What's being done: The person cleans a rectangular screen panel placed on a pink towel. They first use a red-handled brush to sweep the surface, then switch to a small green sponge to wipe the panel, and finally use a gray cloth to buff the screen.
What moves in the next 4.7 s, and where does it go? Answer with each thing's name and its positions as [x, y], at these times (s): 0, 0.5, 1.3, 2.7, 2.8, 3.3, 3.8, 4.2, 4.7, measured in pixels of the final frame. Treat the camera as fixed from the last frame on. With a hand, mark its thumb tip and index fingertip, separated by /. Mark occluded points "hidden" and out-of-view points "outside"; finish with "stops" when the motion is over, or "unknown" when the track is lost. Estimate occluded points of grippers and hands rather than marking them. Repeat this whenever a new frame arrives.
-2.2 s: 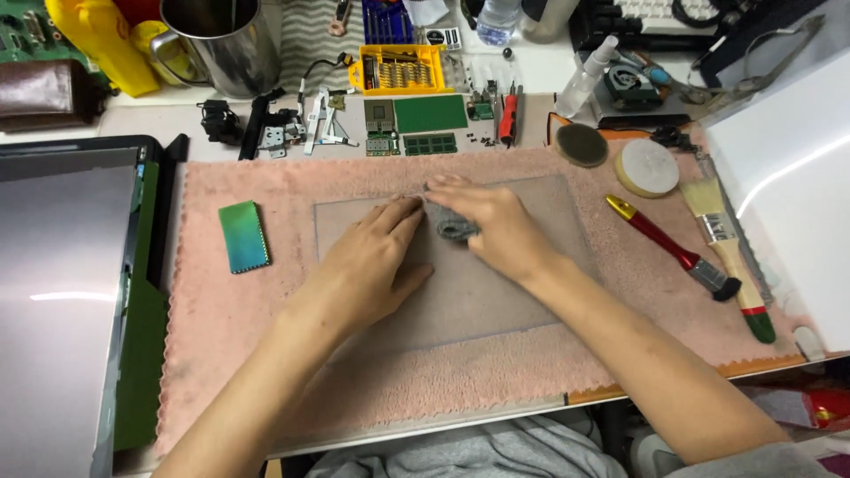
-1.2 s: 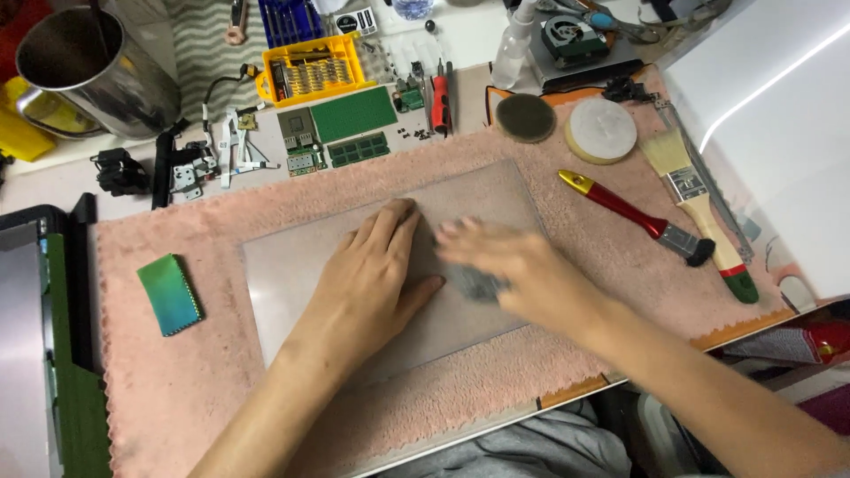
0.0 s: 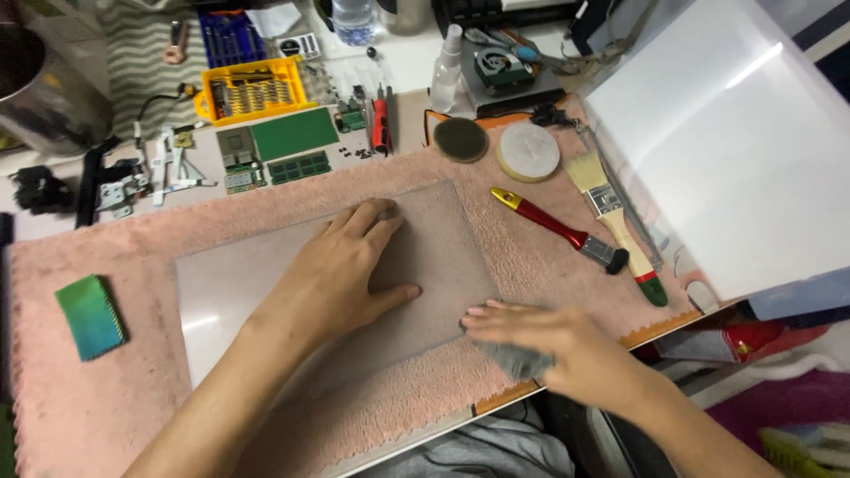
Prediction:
gray cloth: [514, 356] [509, 273] [174, 457] [502, 293] [509, 286] [198, 379] [271, 364] [460, 287] [468, 305]
left hand: [413, 290]/[401, 219] [240, 400]/[237, 355] [196, 388]/[195, 356] [197, 388]/[201, 366] [203, 388]/[192, 369] [227, 441]/[159, 322] [216, 445]/[143, 315] [214, 446]/[162, 332] unknown
right hand: [548, 365]/[469, 327] [499, 273]/[488, 257] [214, 445]/[159, 464] [552, 288]/[489, 292] [563, 272]/[489, 281] [259, 343]/[184, 383] [301, 360]/[270, 380] [497, 289]/[455, 298] [512, 282]/[455, 281]

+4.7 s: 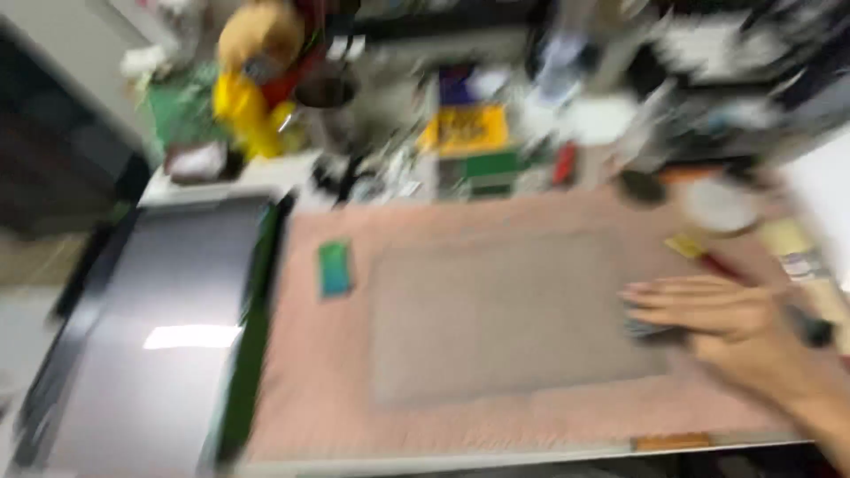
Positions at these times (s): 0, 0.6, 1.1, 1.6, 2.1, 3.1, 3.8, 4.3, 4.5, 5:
gray cloth: [648, 327] [380, 335] [533, 309] [643, 288] [384, 319] [556, 244] [528, 261] [682, 201] [690, 225] [569, 253]
right hand: [704, 312]/[639, 298] [385, 337]/[368, 330] [573, 311]/[530, 316] [696, 290]/[628, 281] [400, 313]/[377, 313] [609, 241]/[546, 241] [564, 260]/[522, 261] [702, 222]/[665, 182] [697, 245]/[681, 190] [557, 266]/[562, 235]

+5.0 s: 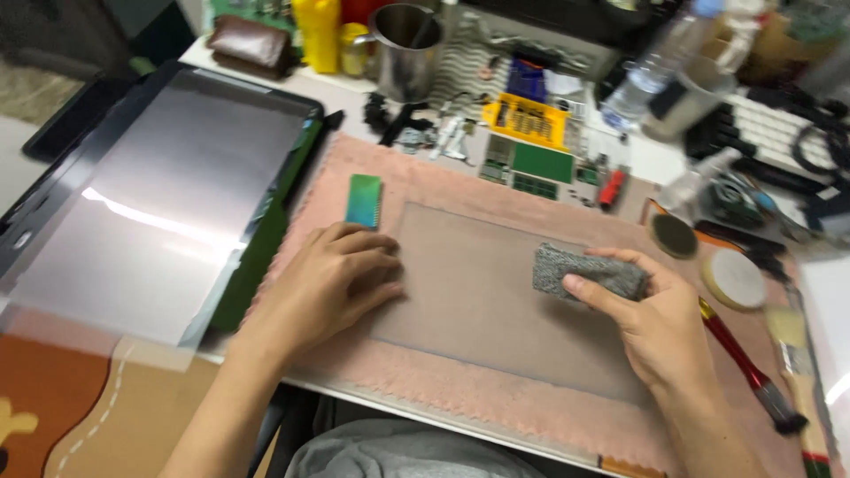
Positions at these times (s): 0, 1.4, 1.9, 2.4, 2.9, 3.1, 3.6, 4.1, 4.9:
gray cloth: [584, 274] [401, 347] [442, 225] [434, 339] [461, 220] [461, 224] [470, 340] [487, 282] [510, 249]
left hand: [401, 291]/[397, 267] [383, 264]/[405, 239] [400, 268]/[409, 236] [403, 280]/[409, 234] [402, 286]/[422, 245] [423, 303]/[443, 250] [448, 291]/[444, 252] [448, 293]/[444, 254] [469, 321]/[479, 274]
right hand: [570, 280]/[583, 256] [431, 368]/[374, 322] [461, 245]/[427, 214] [456, 360]/[415, 313] [476, 239]/[451, 203] [479, 248]/[451, 212] [495, 366]/[457, 316] [501, 305]/[469, 266] [514, 264]/[493, 240]

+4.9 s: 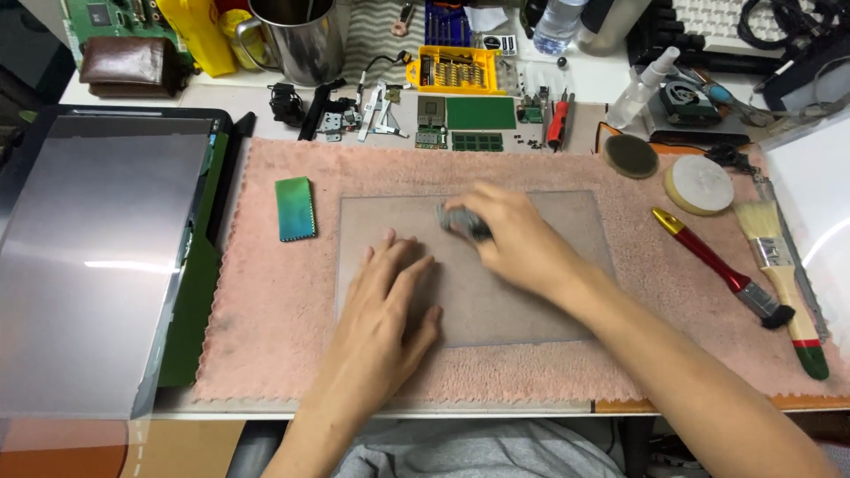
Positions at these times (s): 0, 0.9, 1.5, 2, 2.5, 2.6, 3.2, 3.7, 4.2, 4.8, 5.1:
gray cloth: [464, 220] [485, 203] [518, 281] [532, 223] [552, 311] [538, 271] [586, 291] [555, 204] [607, 329] [574, 208] [435, 248]
left hand: [434, 310]/[431, 260] [456, 314]/[450, 276] [501, 338]/[484, 266] [510, 345]/[513, 318] [560, 376]/[555, 336] [568, 380]/[555, 330] [576, 394]/[565, 331] [574, 396]/[561, 332] [568, 390]/[558, 334] [453, 341]/[454, 331] [380, 336]/[378, 333]
right hand: [471, 234]/[443, 215] [483, 215]/[466, 198] [546, 299]/[497, 274] [526, 236]/[510, 221] [578, 328]/[533, 302] [562, 295]/[519, 268] [589, 305]/[559, 286] [578, 228]/[538, 202] [642, 346]/[589, 320] [610, 239]/[570, 182] [464, 270]/[415, 212]

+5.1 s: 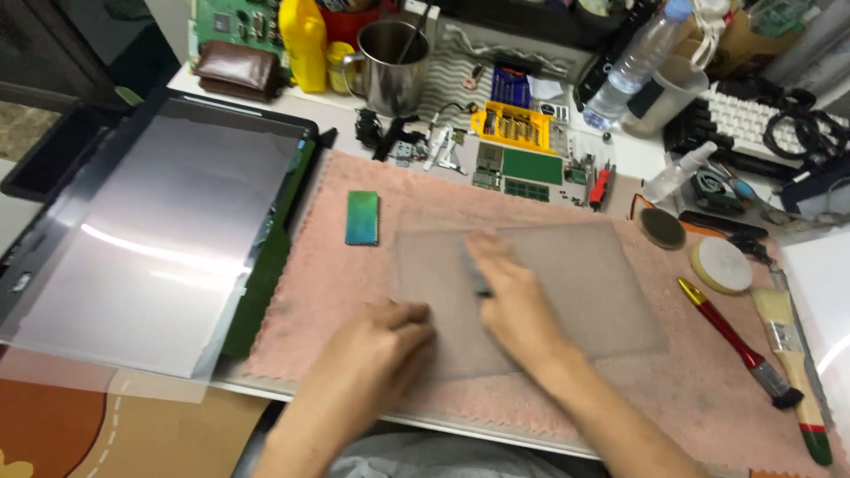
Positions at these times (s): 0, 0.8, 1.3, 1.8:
gray cloth: [479, 279] [547, 276] [559, 275] [442, 336]
translucent rectangular screen panel: [521, 297] [509, 309] [505, 315] [514, 314]
left hand: [429, 348]/[426, 345] [434, 372]/[406, 316] [420, 370]/[397, 272] [421, 374]/[394, 264]
right hand: [503, 304]/[467, 243] [565, 306]/[531, 244] [576, 302]/[538, 252] [465, 359]/[416, 310]

